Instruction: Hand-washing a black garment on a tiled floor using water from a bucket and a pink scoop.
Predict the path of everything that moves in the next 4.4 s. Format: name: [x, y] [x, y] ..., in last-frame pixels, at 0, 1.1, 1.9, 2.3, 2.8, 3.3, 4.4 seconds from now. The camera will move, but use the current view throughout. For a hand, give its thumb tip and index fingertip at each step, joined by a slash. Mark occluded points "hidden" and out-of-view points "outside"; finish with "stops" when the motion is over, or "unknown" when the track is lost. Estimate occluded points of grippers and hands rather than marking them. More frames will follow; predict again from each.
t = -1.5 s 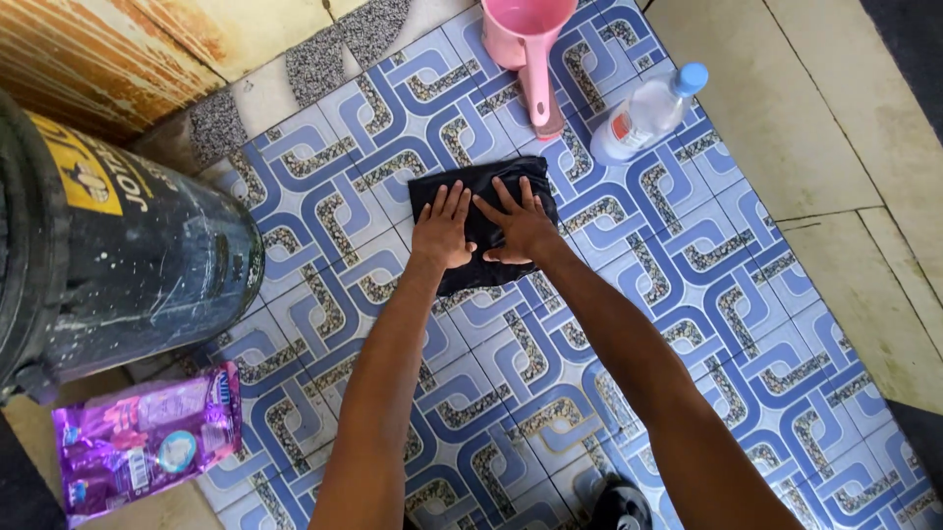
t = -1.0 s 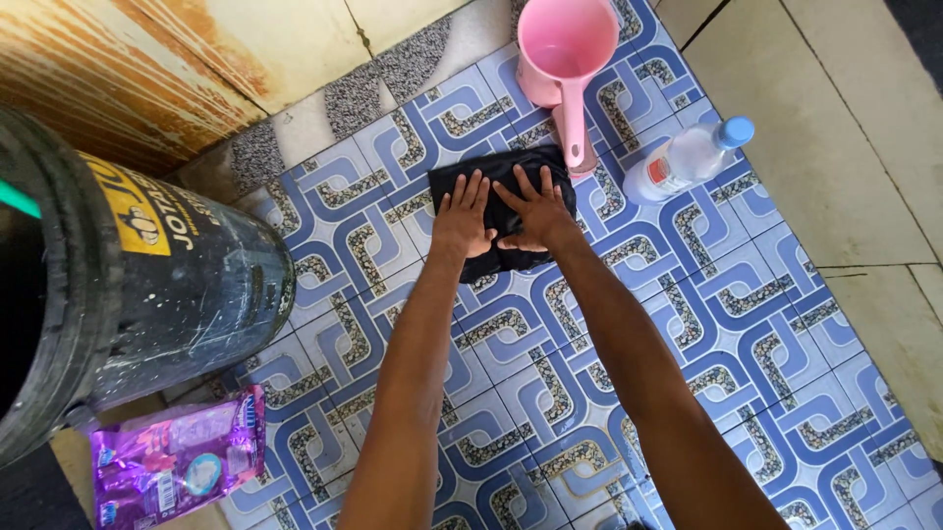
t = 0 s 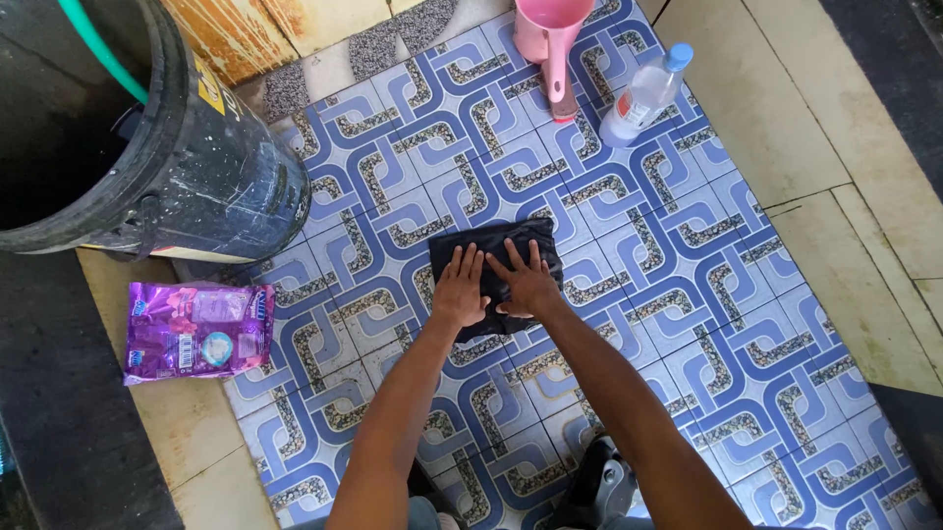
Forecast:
black garment: [495, 277] [466, 123] [459, 246] [516, 240] [619, 225] [618, 238] [618, 238]
clear plastic bottle: [644, 99] [644, 99] [644, 99] [644, 99] [644, 99] [644, 99] [549, 139]
blue bottle cap: [678, 57] [678, 57] [678, 57] [678, 57] [678, 57] hidden [481, 146]
left hand: [486, 301]/[477, 251] [462, 159]/[454, 110] [451, 278]/[443, 226] [500, 267]/[500, 215] [601, 246]/[608, 199] [659, 102]/[673, 41] [480, 134]/[487, 143]
right hand: [501, 312]/[488, 255] [467, 165]/[458, 108] [465, 285]/[451, 229] [513, 278]/[512, 223] [610, 263]/[617, 208] [640, 140]/[691, 77] [582, 142]/[576, 114]

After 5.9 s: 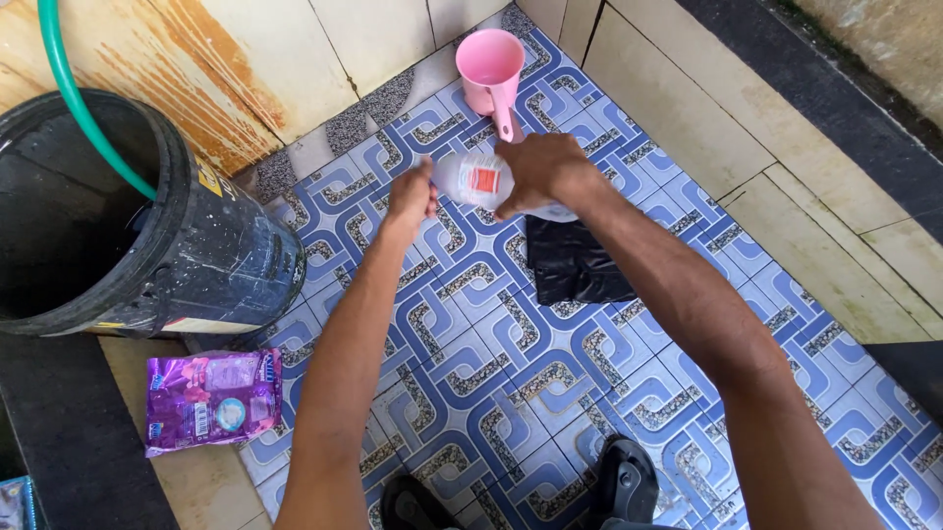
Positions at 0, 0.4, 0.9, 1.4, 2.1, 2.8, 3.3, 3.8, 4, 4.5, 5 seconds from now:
clear plastic bottle: [492, 183] [501, 169] [501, 154] [513, 172] [506, 183] [497, 167] [527, 176] [596, 162] [614, 151] [632, 145] [627, 162]
blue bottle cap: hidden [511, 99] [457, 98] [411, 126] [407, 157] [433, 121] [470, 140] [583, 96] [626, 103] [651, 111] [650, 128]
left hand: [428, 159]/[434, 181] [522, 120]/[512, 90] [471, 98]/[461, 95] [422, 127]/[411, 127] [418, 162]/[407, 155] [441, 128]/[439, 128] [477, 148]/[468, 138] [570, 131]/[560, 98] [574, 150]/[565, 115] [562, 167]/[553, 138] [492, 146]/[482, 111]
right hand: [518, 228]/[515, 168] [485, 222]/[478, 171] [496, 206]/[493, 138] [525, 209]/[514, 142] [523, 215]/[506, 160] [501, 214]/[496, 143] [533, 215]/[523, 140] [591, 206]/[579, 149] [591, 182]/[612, 120] [599, 168]/[642, 133] [530, 209]/[556, 194]

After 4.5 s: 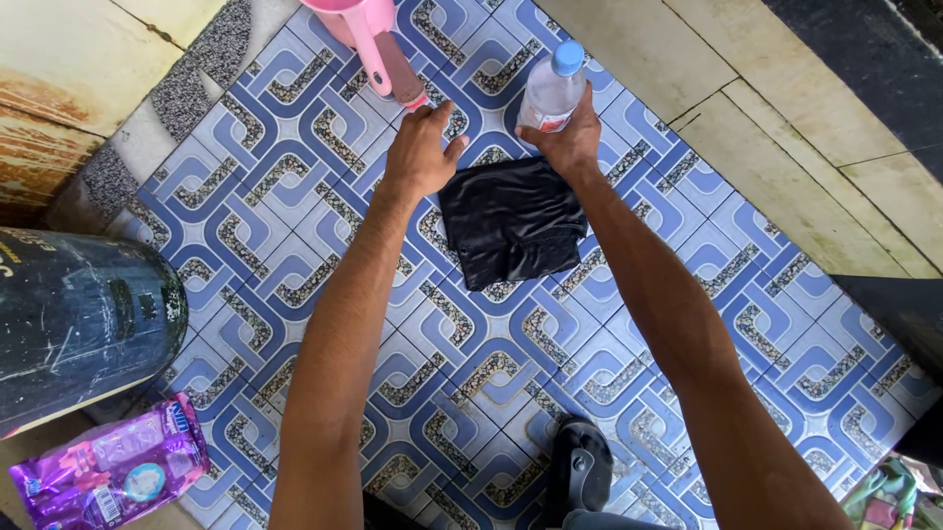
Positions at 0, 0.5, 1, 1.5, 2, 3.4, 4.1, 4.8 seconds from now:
blue bottle cap: [567, 57] [582, 70] stops
pink scrub brush: [401, 71] [401, 71] [401, 71] [390, 86] [364, 185] [353, 167] [405, 302] [332, 205]
left hand: [465, 141]/[447, 101] [356, 142]/[330, 91] [293, 152]/[262, 112] [340, 170]/[321, 144] [355, 242]/[329, 207] [358, 175]/[352, 156] [413, 321]/[403, 295] [332, 220]/[330, 201]
right hand: [514, 132]/[563, 76] [432, 210]/[465, 175] [399, 180]/[424, 139] [388, 116]/[398, 92] [393, 205]/[366, 173] [373, 171]/[346, 155] [428, 309]/[406, 302] [352, 213]/[328, 198]

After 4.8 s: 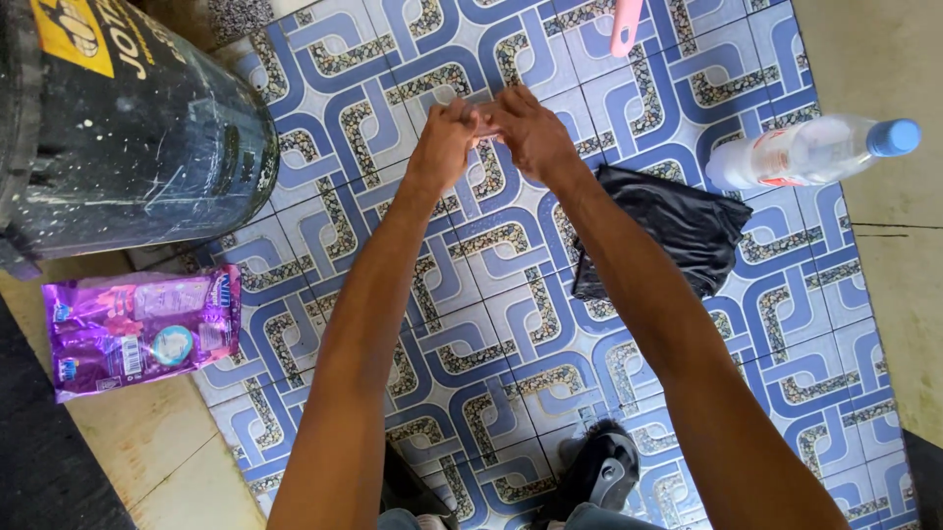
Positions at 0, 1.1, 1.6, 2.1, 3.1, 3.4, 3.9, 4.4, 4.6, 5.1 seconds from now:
pink scrub brush: [483, 121] [537, 190] [503, 77] outside [513, 139] [481, 78] outside outside outside [450, 80]
left hand: [466, 135]/[474, 113] [516, 194]/[510, 190] [486, 89]/[486, 78] outside [500, 147]/[493, 144] [463, 113]/[462, 94] outside outside outside [452, 113]/[444, 86]
right hand: [498, 140]/[483, 110] [554, 201]/[526, 184] [517, 95]/[505, 71] outside [534, 160]/[518, 127] [494, 110]/[484, 85] outside outside outside [478, 105]/[454, 81]

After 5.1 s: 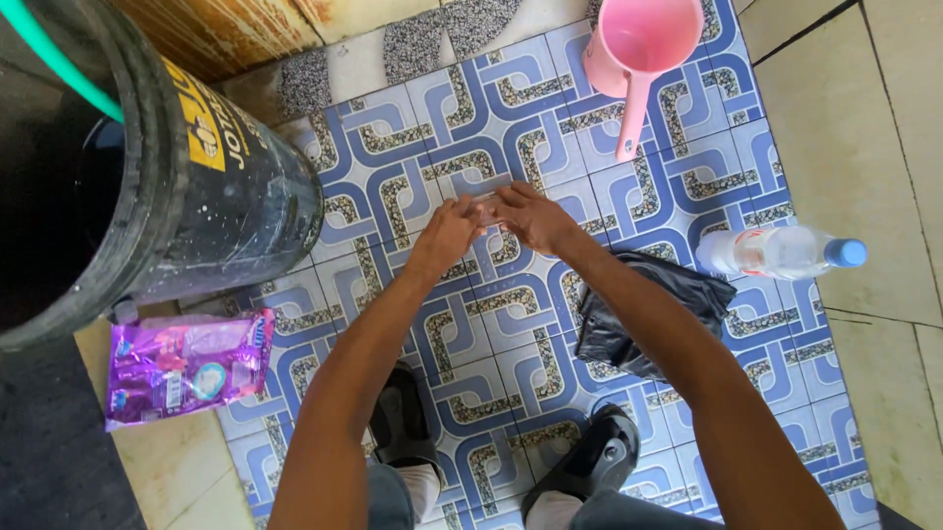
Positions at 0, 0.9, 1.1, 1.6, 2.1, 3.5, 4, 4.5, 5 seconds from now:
pink scrub brush: [485, 211] [437, 80] [437, 79] [474, 190] [550, 201] [516, 245] [492, 134] [507, 56] [499, 132]
left hand: [482, 229]/[477, 206] [427, 98]/[422, 84] [429, 96]/[419, 76] [471, 216]/[472, 191] [537, 218]/[544, 195] [510, 267]/[511, 240] [483, 145]/[485, 131] [495, 53]/[495, 50] [490, 152]/[495, 126]
right hand: [506, 225]/[486, 207] [453, 94]/[440, 77] [454, 90]/[442, 74] [497, 214]/[486, 195] [560, 227]/[550, 204] [535, 264]/[521, 238] [503, 156]/[492, 136] [517, 65]/[509, 51] [510, 145]/[504, 126]

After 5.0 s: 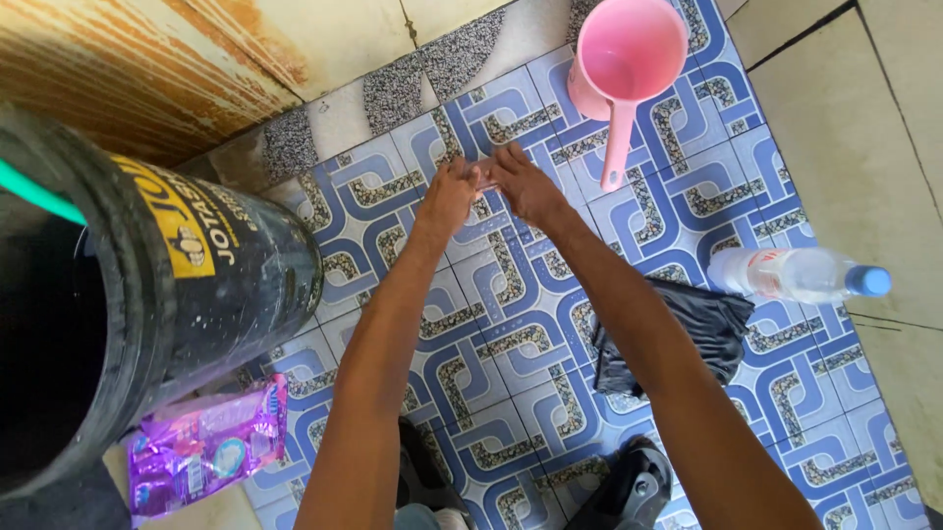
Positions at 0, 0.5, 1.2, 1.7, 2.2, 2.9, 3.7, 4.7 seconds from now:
black garment: [672, 336] [672, 336] [672, 336] [672, 336] [646, 344] [649, 329] [560, 304] [549, 297]
pink scrub brush: [483, 174] [547, 238] [621, 163] [645, 164] stops
left hand: [475, 195]/[478, 168] [528, 268]/[541, 239] [586, 204]/[617, 161] [561, 215]/[592, 180] [609, 286]/[627, 262] [623, 348]/[647, 316] [550, 343]/[565, 304] [503, 201]/[495, 155]
right hand: [495, 190]/[486, 172] [566, 269]/[551, 249] [629, 180]/[631, 170] [639, 209]/[649, 168] [664, 309]/[674, 301] [696, 352]/[715, 318] [605, 335]/[609, 299] [596, 126]/[604, 114]

